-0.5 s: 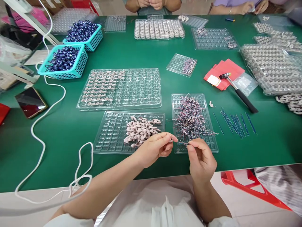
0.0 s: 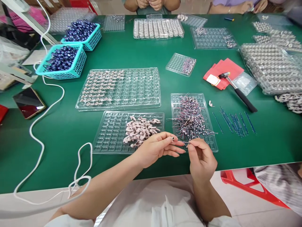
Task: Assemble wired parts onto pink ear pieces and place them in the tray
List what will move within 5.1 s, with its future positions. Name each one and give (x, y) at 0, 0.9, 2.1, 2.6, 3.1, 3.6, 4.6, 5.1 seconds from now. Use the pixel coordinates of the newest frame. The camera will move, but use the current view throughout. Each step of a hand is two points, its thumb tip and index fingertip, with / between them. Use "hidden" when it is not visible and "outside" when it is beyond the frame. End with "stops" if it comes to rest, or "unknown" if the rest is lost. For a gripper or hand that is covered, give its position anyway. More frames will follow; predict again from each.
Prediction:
pink ear piece: (173, 139) (175, 141) (177, 142) (176, 143) (177, 144) (178, 145) (178, 146) (175, 141)
small wired part: (185, 143) (182, 142) (181, 143) (179, 143) (181, 144) (180, 145) (180, 146) (178, 142)
left hand: (177, 138)/(177, 141) (179, 142)/(178, 144) (176, 144)/(178, 142) (176, 143)/(179, 143) (177, 144)/(180, 143) (177, 146)/(181, 146) (176, 146)/(182, 145) (174, 142)/(176, 140)
right hand: (190, 146)/(189, 145) (187, 147)/(187, 145) (184, 146)/(181, 144) (181, 147)/(178, 143) (182, 149)/(181, 144) (182, 149)/(180, 146) (181, 149)/(180, 147) (181, 149)/(180, 141)

